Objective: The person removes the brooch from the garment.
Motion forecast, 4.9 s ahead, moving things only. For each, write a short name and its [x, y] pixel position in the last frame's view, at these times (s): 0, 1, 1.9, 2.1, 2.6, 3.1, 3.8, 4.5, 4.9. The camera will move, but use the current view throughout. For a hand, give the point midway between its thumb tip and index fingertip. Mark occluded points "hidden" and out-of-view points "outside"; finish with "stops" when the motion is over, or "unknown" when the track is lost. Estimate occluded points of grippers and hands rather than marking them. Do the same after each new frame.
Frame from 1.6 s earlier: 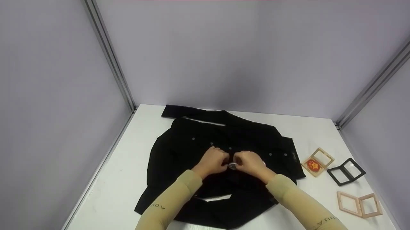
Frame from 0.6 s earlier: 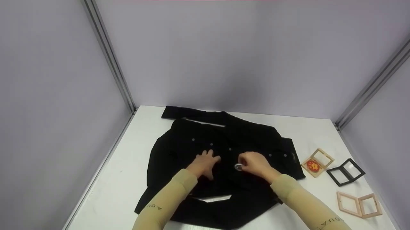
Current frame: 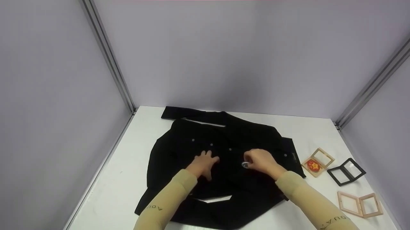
right hand: [247, 164] [260, 162] [277, 162] [282, 162] [296, 162] [310, 164] [320, 169] [332, 170] [339, 174]

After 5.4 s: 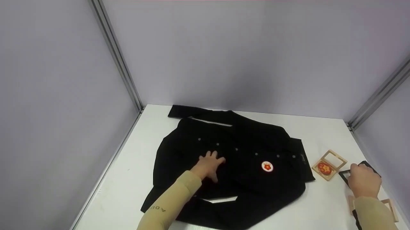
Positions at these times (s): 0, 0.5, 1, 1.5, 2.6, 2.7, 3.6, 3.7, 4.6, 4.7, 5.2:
right hand: [353, 176] [351, 176] [350, 177] [350, 178] [351, 179] [351, 178] [345, 171] [346, 171] [325, 163] [323, 163] [307, 159]

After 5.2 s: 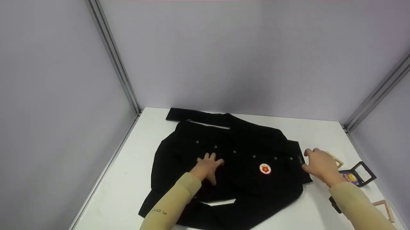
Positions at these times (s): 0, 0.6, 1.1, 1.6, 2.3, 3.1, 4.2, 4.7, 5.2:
right hand: [305, 161] [297, 158] [288, 157] [275, 156] [264, 163] [261, 166] [263, 169] stops

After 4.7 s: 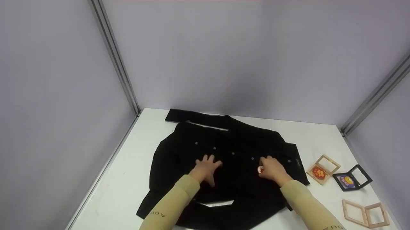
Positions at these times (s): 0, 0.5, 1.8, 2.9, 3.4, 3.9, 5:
left hand: [217, 175] [216, 175] [216, 175] [216, 175] [216, 175] [216, 175] [226, 169]

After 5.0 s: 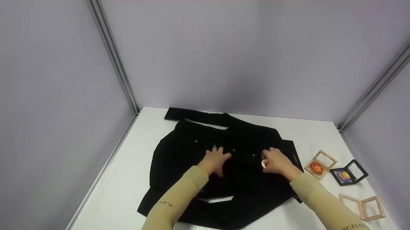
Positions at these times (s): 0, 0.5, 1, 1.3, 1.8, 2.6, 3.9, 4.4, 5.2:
left hand: [225, 166] [233, 163] [243, 162] [248, 164] [255, 166] [255, 165] [255, 162] stops

